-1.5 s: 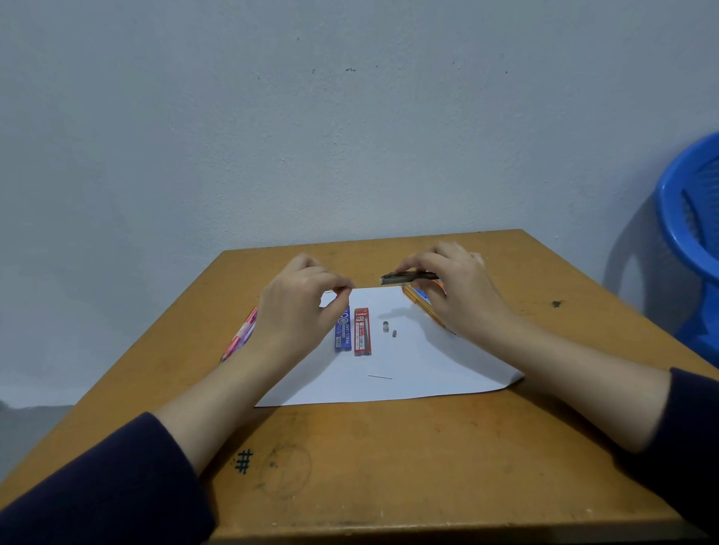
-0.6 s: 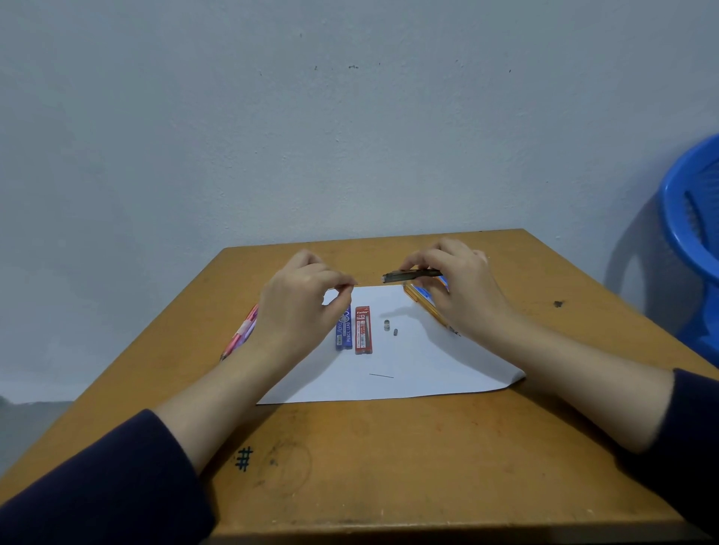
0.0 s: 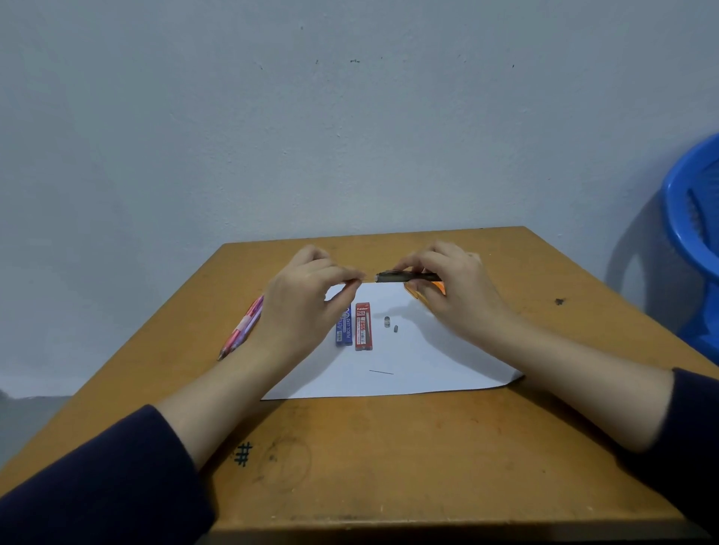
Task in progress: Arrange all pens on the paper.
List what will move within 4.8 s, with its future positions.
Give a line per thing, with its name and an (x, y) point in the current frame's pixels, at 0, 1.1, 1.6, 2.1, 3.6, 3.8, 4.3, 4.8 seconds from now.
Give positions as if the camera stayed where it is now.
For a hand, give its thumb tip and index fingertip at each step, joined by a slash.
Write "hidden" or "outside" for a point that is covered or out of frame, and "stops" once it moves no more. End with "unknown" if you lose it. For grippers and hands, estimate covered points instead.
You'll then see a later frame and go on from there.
black mechanical pencil: (416, 276) (400, 306) (370, 283) (355, 252) (360, 301) stops
small dark pencil eraser plug: (395, 328) (395, 328) (395, 328) hidden (395, 284) (394, 284) (390, 286) hidden
left hand: (358, 279)/(361, 269) (372, 276)/(364, 240) (358, 257)/(346, 233) (358, 257)/(359, 230) (386, 299)/(389, 283) (386, 298)/(389, 284) (386, 300)/(389, 285) (382, 295)/(385, 279)
right hand: (411, 280)/(393, 266) (384, 294)/(380, 278) (390, 322)/(383, 282) (388, 323)/(386, 311) (395, 280)/(395, 276) (393, 280)/(394, 277) (392, 290)/(394, 285) (395, 306)/(389, 282)

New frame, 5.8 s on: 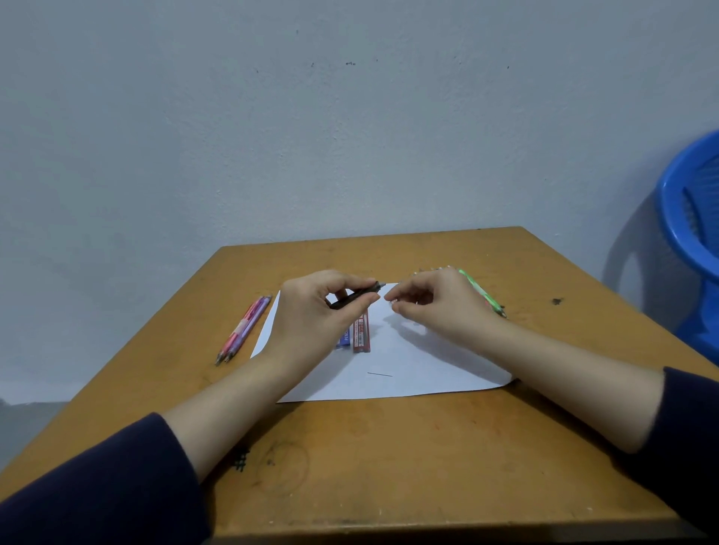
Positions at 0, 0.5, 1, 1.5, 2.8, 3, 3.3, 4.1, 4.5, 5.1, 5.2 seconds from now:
black mechanical pencil: (348, 299) (349, 300) (352, 304) (354, 302) (438, 301) (439, 303) (438, 304) (438, 304) (433, 297) (414, 283) (422, 285)
smoky gray pencil cap: (390, 301) (386, 285) (384, 288) (389, 281) hidden hidden hidden hidden hidden hidden hidden
left hand: (372, 293)/(373, 278) (374, 295)/(374, 281) (373, 300)/(376, 289) (370, 295)/(377, 287) (380, 284)/(436, 374) (378, 282)/(438, 374) (378, 282)/(436, 376) (377, 281)/(437, 375) (391, 311)/(427, 360) (393, 315)/(399, 317) (387, 307)/(394, 307)
right hand: (394, 301)/(385, 298) (387, 286)/(382, 275) (387, 287)/(382, 279) (392, 282)/(390, 277) (460, 245)/(476, 268) (459, 254)/(478, 270) (459, 254)/(477, 271) (459, 253)/(475, 271) (460, 232)/(459, 257) (407, 271)/(401, 261) (410, 269)/(405, 263)

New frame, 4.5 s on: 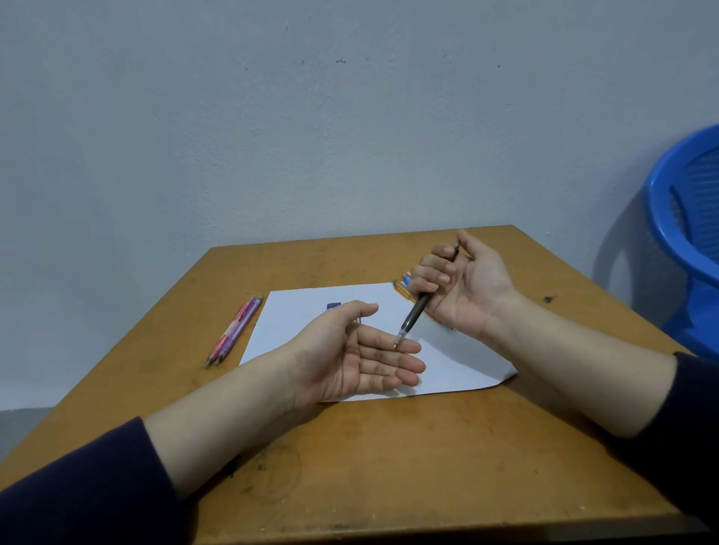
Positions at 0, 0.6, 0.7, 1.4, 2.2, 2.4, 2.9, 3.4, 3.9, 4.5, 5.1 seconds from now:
black mechanical pencil: (426, 297) (406, 283) (414, 284) (407, 294) (413, 301) stops
pink mechanical pencil: (230, 330) (230, 330) (230, 330) (230, 330) (230, 330) (230, 330) (230, 330) (209, 339) (246, 277) (329, 295) (350, 306)
clear pencil cap: hidden hidden hidden hidden hidden hidden hidden hidden hidden (357, 277) (379, 288)
left hand: (383, 311)/(420, 360) (385, 315)/(391, 317) (379, 307)/(387, 307) (355, 314)/(341, 287) (333, 296)/(328, 276) (290, 286)/(302, 269) (253, 299)/(239, 288) (253, 298)/(243, 296) (254, 273)/(251, 276) (351, 288)/(353, 281) (367, 309)/(372, 288)
right hand: (452, 231)/(451, 256) (400, 271)/(394, 260) (402, 269)/(397, 262) (404, 297)/(393, 280) (394, 294)/(367, 295) (363, 320)/(340, 304) (361, 336)/(337, 315) (360, 336)/(337, 316) (363, 336)/(338, 311) (382, 284)/(370, 264) (382, 286)/(376, 287)

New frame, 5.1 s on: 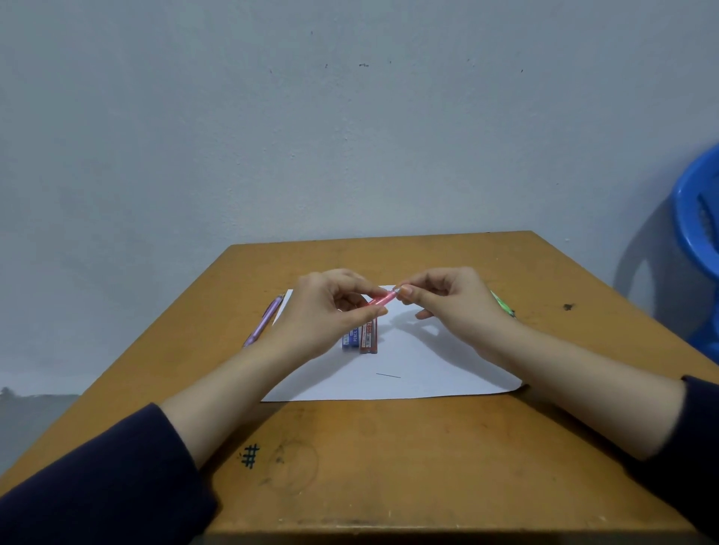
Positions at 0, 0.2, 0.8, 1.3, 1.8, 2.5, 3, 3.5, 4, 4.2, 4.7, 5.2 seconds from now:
pink mechanical pencil: (371, 306) (369, 307) (354, 300) (357, 301) (360, 304) (359, 303) (351, 299) (351, 299) (373, 318) (377, 319) (415, 317) (420, 354)
clear pencil cap: (398, 290) (401, 288) (396, 333) stops
small white pencil eraser plug: hidden hidden (384, 292) (387, 295) (395, 298) (403, 290) (404, 336) stops
left hand: (384, 310)/(391, 289) (380, 309)/(388, 288) (368, 300)/(375, 289) (375, 302)/(381, 293) (379, 306)/(384, 296) (377, 302)/(382, 293) (368, 301)/(375, 289) (358, 302)/(376, 281) (397, 299)/(392, 277) (401, 301)/(394, 279) (396, 309)/(391, 280) (369, 315)/(353, 285)
right hand: (399, 288)/(394, 288) (405, 284)/(399, 287) (394, 328)/(393, 329) (390, 336)/(382, 328) (397, 296)/(393, 289) (409, 284)/(406, 286) (407, 325)/(399, 330) (408, 309)/(393, 305) (400, 277)/(398, 261) (399, 275)/(398, 263) (415, 273)/(410, 269) (411, 309)/(403, 302)

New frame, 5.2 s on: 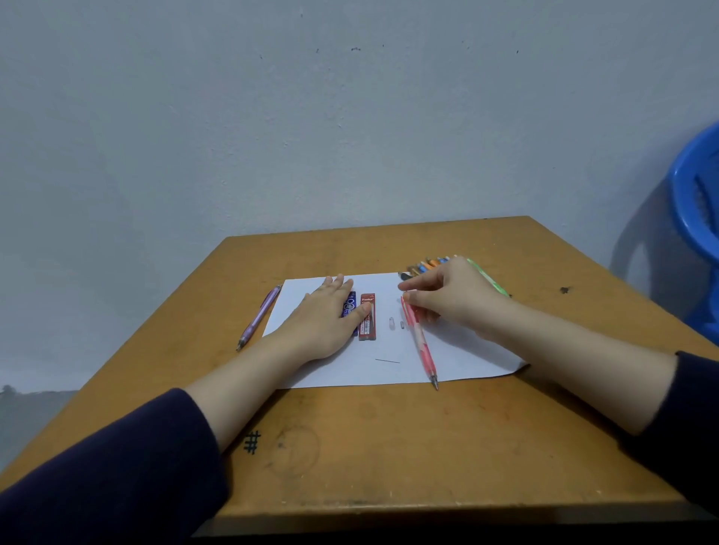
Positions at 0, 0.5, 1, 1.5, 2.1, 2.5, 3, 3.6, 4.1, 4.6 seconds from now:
pink mechanical pencil: (419, 339) (417, 347) (407, 351) stops
red pencil lead case: (367, 317) (367, 317) (367, 317) (367, 317) (360, 317) (356, 289) (359, 256) (356, 252) (367, 262) (373, 250)
left hand: (367, 302)/(350, 274) (368, 303)/(353, 277) (360, 299)/(349, 275) (331, 293)/(324, 272) (330, 293)/(324, 274) (329, 281)/(328, 268) (372, 266)/(358, 240) (364, 272)/(362, 249) (358, 283)/(363, 263) (366, 272)/(365, 249)
right hand: (409, 295)/(401, 288) (410, 300)/(400, 298) (410, 298)/(397, 297) (356, 305)/(358, 274) (350, 330)/(349, 276) (358, 285)/(352, 252) (387, 255)/(373, 233) (390, 274)/(383, 246) (399, 275)/(386, 262) (393, 269)/(383, 244)

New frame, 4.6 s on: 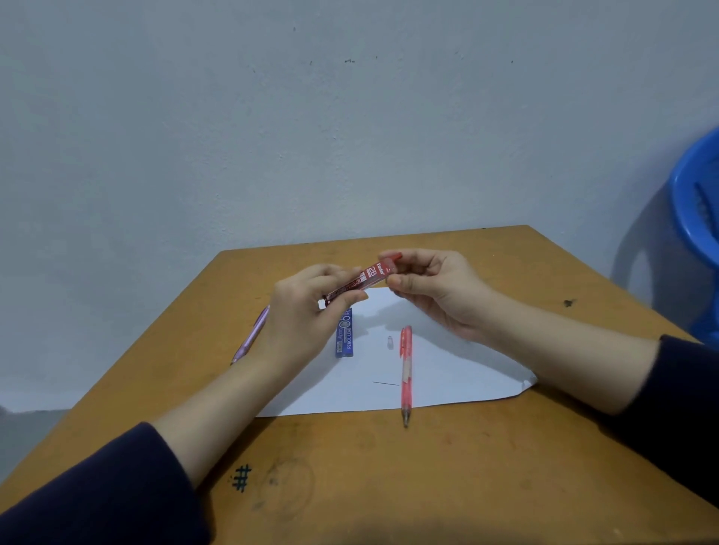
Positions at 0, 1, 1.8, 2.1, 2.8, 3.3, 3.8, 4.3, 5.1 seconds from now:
red pencil lead case: (365, 279) (397, 265) (391, 272) (389, 276) (385, 278) (395, 260) (398, 254) (401, 252) (403, 270)
thin pencil lead: hidden hidden hidden (360, 310) (358, 307) (363, 279) (367, 269) (360, 260) hidden
left hand: (362, 290)/(360, 265) (319, 260)/(369, 280) (327, 267)/(379, 292) (329, 267)/(379, 291) (314, 252)/(369, 277) (344, 271)/(361, 271) (354, 274)/(361, 273) (343, 262)/(349, 260) (296, 232)/(303, 235)
right hand: (390, 287)/(379, 260) (406, 269)/(378, 233) (403, 273)/(382, 270) (399, 274)/(383, 273) (394, 278)/(381, 275) (405, 265)/(390, 257) (403, 259)/(391, 250) (403, 256)/(394, 244) (393, 273)/(384, 259)

